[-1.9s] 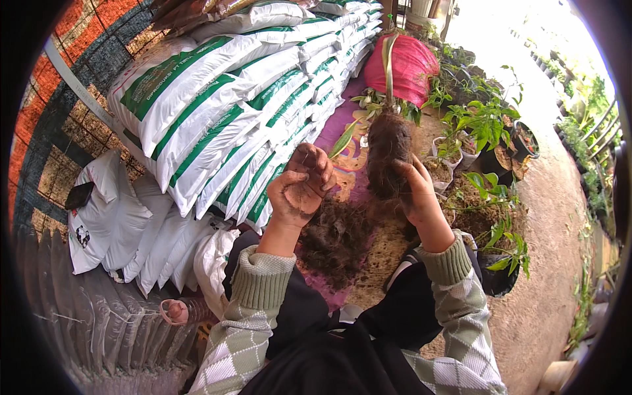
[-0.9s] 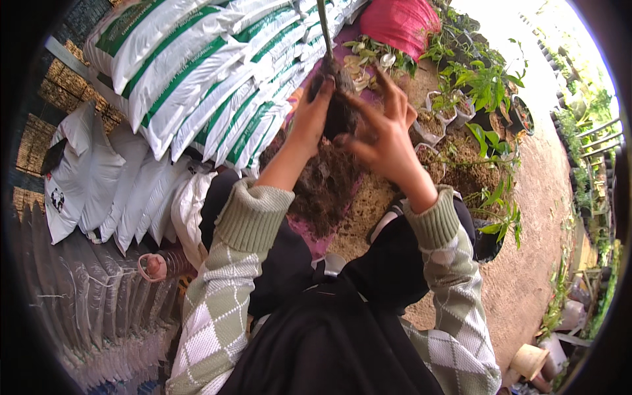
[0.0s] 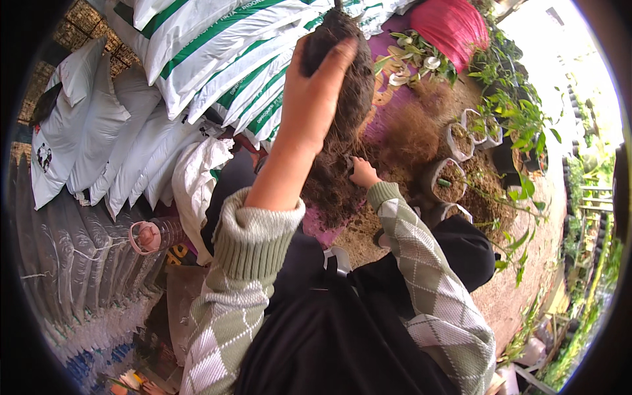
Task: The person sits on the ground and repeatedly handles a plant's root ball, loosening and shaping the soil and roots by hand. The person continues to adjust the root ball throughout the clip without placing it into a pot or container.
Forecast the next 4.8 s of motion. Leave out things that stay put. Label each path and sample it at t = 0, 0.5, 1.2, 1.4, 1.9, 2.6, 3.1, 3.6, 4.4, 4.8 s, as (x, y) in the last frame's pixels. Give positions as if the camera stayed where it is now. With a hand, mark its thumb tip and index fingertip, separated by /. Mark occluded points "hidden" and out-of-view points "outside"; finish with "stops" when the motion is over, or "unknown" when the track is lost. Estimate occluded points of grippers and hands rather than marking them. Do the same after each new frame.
snake plant with soil root ball: (346, 71) (324, 64) (324, 61) (319, 61) (342, 62) (369, 64) (374, 65) (373, 78) (374, 82) (374, 92)
clump of dark soil: hidden hidden hidden hidden hidden (364, 160) (372, 158) (391, 157) (396, 147) (430, 125)
left hand: (352, 40)/(341, 34) (335, 50)/(325, 45) (338, 53)/(326, 47) (334, 53)/(323, 47) (358, 56)/(345, 51) (384, 55)/(367, 56) (389, 58)/(373, 56) (383, 60)/(370, 57) stops
right hand: (351, 175)/(354, 161) (354, 168)/(350, 154) (361, 167)/(358, 160) (356, 168)/(356, 160) (355, 173)/(358, 158) (365, 169)/(372, 149) (367, 163)/(372, 150) (380, 158)/(383, 147) (385, 151)/(387, 140) (428, 125)/(431, 108)

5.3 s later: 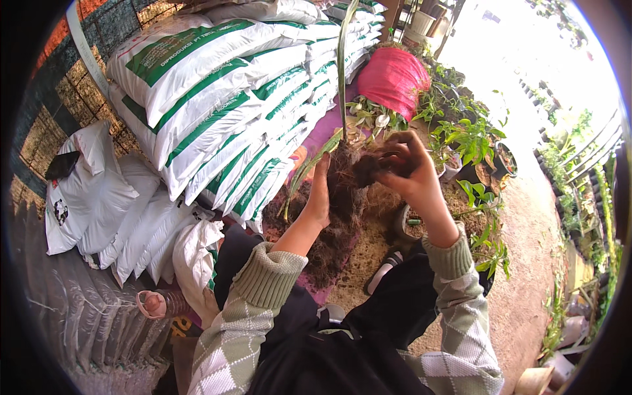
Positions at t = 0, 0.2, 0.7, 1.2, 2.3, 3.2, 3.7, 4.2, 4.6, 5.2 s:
snake plant with soil root ball: (345, 180) (348, 179) (349, 161) (354, 161) (357, 163) (341, 158) (340, 160) (340, 161) (339, 163) (350, 168)
left hand: (323, 148)/(359, 148) (330, 156)/(357, 158) (352, 159)/(344, 146) (342, 147)/(348, 142) (353, 161)/(349, 146) (356, 181)/(332, 143) (356, 182)/(335, 144) (354, 183)/(332, 144) (355, 183)/(338, 148) (361, 189)/(345, 145)
right hand: (378, 175)/(384, 140) (369, 181)/(371, 157) (361, 180)/(372, 141) (359, 181)/(378, 142) (366, 193)/(368, 162) (357, 192)/(354, 170) (347, 194)/(347, 170) (351, 196)/(349, 176) (365, 187)/(361, 165) (377, 178)/(371, 158)

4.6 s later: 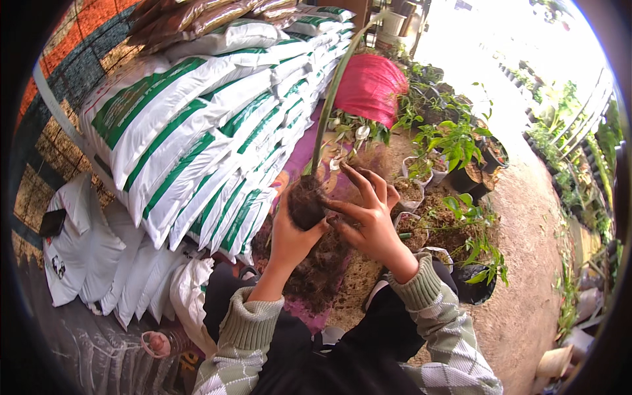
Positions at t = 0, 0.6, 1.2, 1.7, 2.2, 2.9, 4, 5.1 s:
snake plant with soil root ball: (307, 201) (318, 205) (316, 208) (317, 208) (326, 207) (331, 207) (320, 210) (309, 219)
left hand: (327, 219)/(306, 184) (333, 225)/(310, 182) (330, 227)/(308, 182) (328, 227)/(308, 183) (332, 228)/(316, 183) (329, 230)/(316, 185) (329, 226)/(303, 189) (288, 199)/(308, 196)
right hand: (337, 223)/(329, 201) (347, 213)/(339, 193) (335, 226)/(332, 197) (331, 235)/(326, 208) (343, 227)/(336, 201) (341, 228)/(335, 198) (339, 235)/(336, 207) (333, 253)/(320, 225)

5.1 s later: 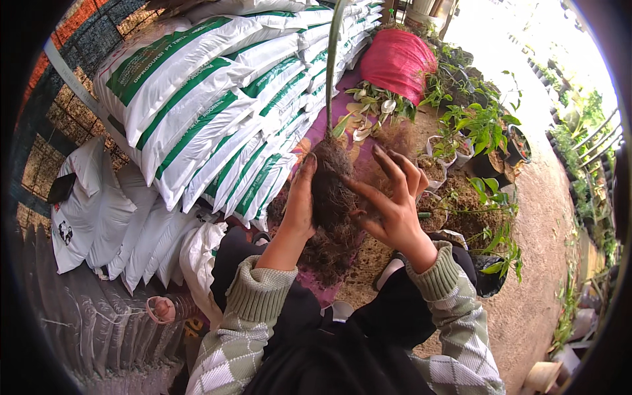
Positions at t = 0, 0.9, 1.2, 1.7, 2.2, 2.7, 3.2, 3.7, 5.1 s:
snake plant with soil root ball: (332, 180) (321, 170) (324, 173) (331, 177) (325, 177) (341, 173) (351, 167) (346, 164) (300, 160)
left hand: (312, 157)/(332, 156) (307, 149)/(322, 143) (298, 151)/(322, 147) (299, 156)/(329, 151) (288, 152)/(325, 142) (304, 147)/(353, 140) (317, 143)/(352, 139) (351, 153)/(335, 143) (321, 162)/(294, 144)
right hand: (354, 217)/(344, 186) (337, 216)/(335, 184) (343, 213)/(345, 174) (348, 211)/(346, 174) (369, 213)/(366, 180) (371, 220)/(373, 189) (367, 207)/(383, 161) (348, 197)/(366, 156) (337, 256)/(343, 260)

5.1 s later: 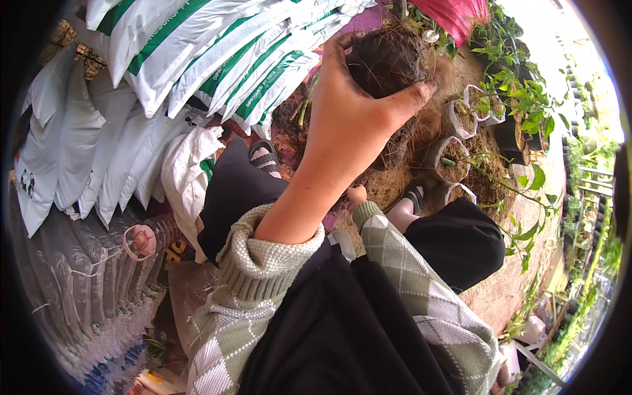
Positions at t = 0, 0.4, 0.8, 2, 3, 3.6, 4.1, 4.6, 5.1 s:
snake plant with soil root ball: (385, 69) (384, 65) (414, 84) (446, 104) (438, 101) (436, 114) (433, 104) (440, 110) (444, 112)
left hand: (427, 85)/(377, 43) (416, 80)/(363, 39) (435, 78)/(414, 56) (449, 96)/(435, 71) (450, 128)/(421, 61) (446, 109)/(439, 82) (452, 112)/(439, 75) (456, 133)/(449, 86) (456, 147)/(450, 87)
right hand: (341, 181)/(346, 186) (358, 164)/(356, 165) (442, 107)/(433, 78) (466, 111)/(480, 77) (459, 109)/(465, 92) (453, 111)/(456, 73) (450, 111)/(460, 75) (458, 126)/(463, 98) (453, 133)/(459, 110)

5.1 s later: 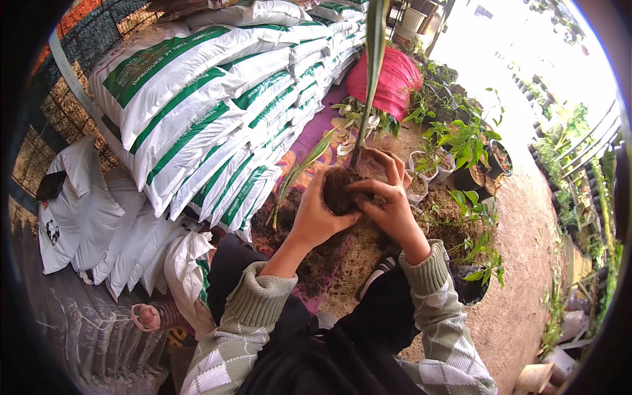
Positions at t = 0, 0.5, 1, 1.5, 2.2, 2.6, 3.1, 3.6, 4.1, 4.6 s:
snake plant with soil root ball: (342, 190) (340, 192) (337, 187) (322, 184) (331, 198) (337, 205) (333, 202) (326, 208) (324, 209) (330, 211)
left hand: (359, 209)/(343, 170) (345, 191)/(340, 166) (343, 192)/(334, 163) (332, 186)/(319, 159) (343, 209)/(333, 173) (346, 221)/(339, 182) (348, 218)/(337, 178) (320, 203)/(320, 177) (335, 221)/(326, 182) (345, 223)/(334, 183)
right hand: (355, 201)/(349, 184) (360, 198)/(359, 176) (355, 197)/(358, 173) (343, 200)/(346, 173) (351, 214)/(346, 184) (355, 223)/(348, 190) (359, 219)/(356, 191) (339, 232)/(342, 198) (340, 226)/(339, 196) (340, 227)/(336, 202)

